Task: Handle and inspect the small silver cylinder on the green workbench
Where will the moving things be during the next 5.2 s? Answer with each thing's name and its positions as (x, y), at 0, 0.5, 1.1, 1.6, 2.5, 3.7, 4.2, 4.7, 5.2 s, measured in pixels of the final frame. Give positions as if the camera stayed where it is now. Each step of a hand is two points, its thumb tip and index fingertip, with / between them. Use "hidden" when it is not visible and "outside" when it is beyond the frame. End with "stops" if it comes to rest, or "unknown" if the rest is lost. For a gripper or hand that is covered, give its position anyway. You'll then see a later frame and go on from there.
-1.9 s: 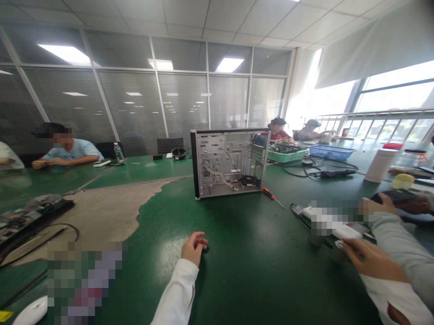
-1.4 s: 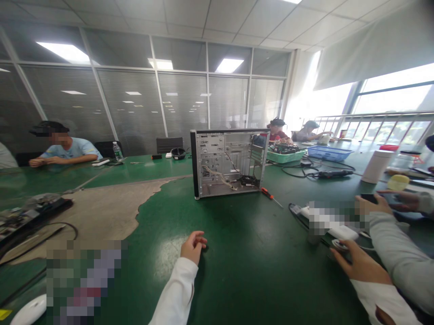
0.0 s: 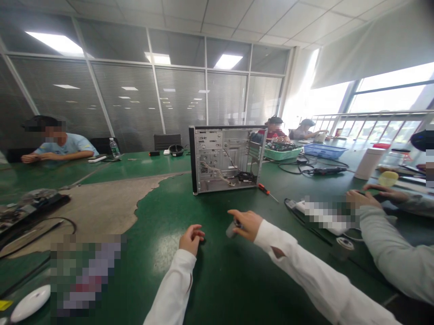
small silver cylinder: (232, 229) (203, 230) (204, 226) (205, 229) (201, 230) (204, 238) (203, 242) (204, 239) (205, 238)
left hand: (197, 237)/(200, 228) (197, 239)/(200, 225) (202, 237)/(199, 223) (206, 236)/(206, 223) (198, 232)/(194, 219) (203, 237)/(198, 222) (200, 242)/(202, 223) (210, 242)/(204, 223) (206, 238)/(199, 224)
right hand: (237, 229)/(229, 212) (206, 237)/(202, 217) (206, 235)/(206, 216) (217, 233)/(213, 215) (211, 244)/(207, 223) (209, 249)/(203, 224) (210, 256)/(201, 230) (208, 255)/(204, 231) (209, 255)/(204, 227)

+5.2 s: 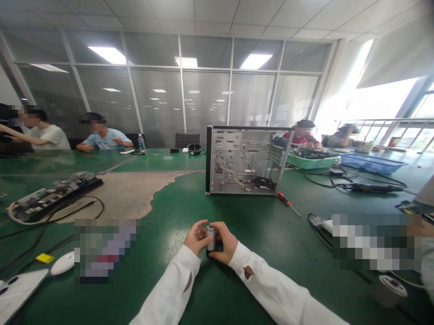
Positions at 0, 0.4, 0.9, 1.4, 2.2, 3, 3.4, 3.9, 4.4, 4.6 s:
small silver cylinder: (211, 237) (210, 238) (211, 239) (213, 234) (217, 226) (216, 227) (216, 232) (211, 233) stops
left hand: (212, 239)/(207, 223) (209, 237)/(209, 221) (208, 236)/(212, 223) (208, 229)/(212, 227) (212, 234)/(213, 228) (208, 229)/(208, 222) (213, 232)/(210, 225) (213, 232)/(205, 225) (208, 232)/(210, 227) (215, 239)/(213, 226)
right hand: (214, 256)/(211, 226) (215, 255)/(211, 225) (213, 258)/(213, 227) (214, 237)/(214, 229) (223, 219)/(212, 229) (219, 225)/(218, 226) (211, 244)/(219, 223) (211, 249)/(214, 224) (213, 253)/(213, 225) (215, 251)/(212, 229)

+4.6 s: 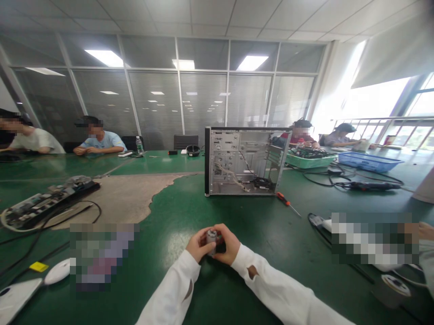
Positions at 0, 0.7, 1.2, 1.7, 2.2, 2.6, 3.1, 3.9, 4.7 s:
small silver cylinder: (212, 238) (205, 234) (207, 236) (206, 235) (203, 234) stops
left hand: (215, 243)/(213, 229) (211, 240)/(208, 228) (212, 241)/(211, 228) (211, 242)/(208, 228) (199, 242)/(202, 224) stops
right hand: (216, 255)/(212, 232) (225, 240)/(218, 222) (215, 234)/(212, 230) (211, 227)/(209, 225) (227, 238)/(225, 235) (243, 236)/(237, 231) (250, 244)/(245, 239) (219, 248)/(213, 227) (210, 242)/(202, 224)

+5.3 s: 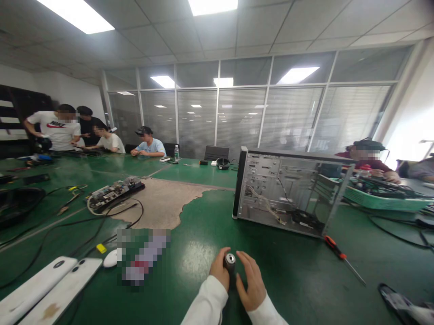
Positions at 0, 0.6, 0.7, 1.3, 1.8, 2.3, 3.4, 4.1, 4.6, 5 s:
small silver cylinder: (230, 263) (289, 292) (302, 299) outside outside outside hidden outside outside outside
left hand: (225, 269)/(232, 250) (226, 289)/(230, 265) (225, 285)/(228, 263) (226, 275)/(229, 259) (225, 275)/(228, 259) (227, 273)/(231, 260) (229, 273)/(233, 260) stops
right hand: (240, 275)/(238, 255) (249, 311)/(239, 292) (267, 322)/(258, 298) outside/(349, 300) (254, 277)/(245, 268) (344, 289)/(339, 277) outside outside outside outside

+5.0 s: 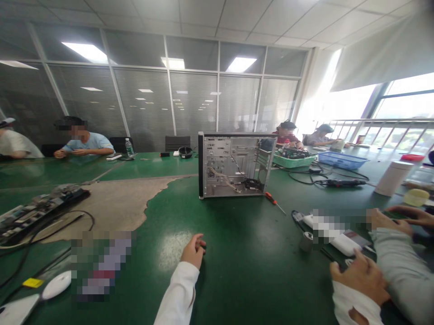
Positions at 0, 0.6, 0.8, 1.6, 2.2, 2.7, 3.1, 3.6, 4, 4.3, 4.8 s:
small silver cylinder: (349, 266) (264, 254) (214, 241) (203, 236) (206, 235) (208, 236) (208, 238) (209, 236) (208, 239) stops
left hand: (199, 249)/(203, 237) (199, 250)/(203, 238) (196, 246)/(199, 235) (207, 242)/(201, 227) (210, 240)/(202, 226) (208, 237)/(204, 225) (206, 240)/(204, 224) (213, 243)/(208, 228) (211, 241)/(211, 232) (209, 242)/(212, 234) (208, 244)/(213, 235)
right hand: (335, 260)/(358, 246) (263, 259)/(264, 236) (218, 250)/(218, 225) (214, 251)/(212, 224) (215, 252)/(213, 227) (212, 252)/(215, 226) (211, 254)/(213, 226) (213, 246)/(216, 226) (214, 242)/(216, 228) (214, 245)/(216, 227) (215, 249)/(215, 227)

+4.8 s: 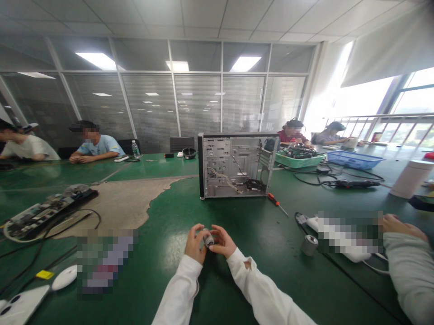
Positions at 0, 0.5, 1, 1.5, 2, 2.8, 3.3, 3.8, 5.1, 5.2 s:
right hand: (211, 249)/(213, 227) (211, 252)/(213, 232) (211, 248)/(216, 230) (211, 247)/(216, 229) (212, 250)/(215, 229) (214, 249)/(215, 227) (214, 246)/(216, 227) (212, 247)/(215, 227) (211, 241)/(212, 235) (211, 241)/(213, 236)

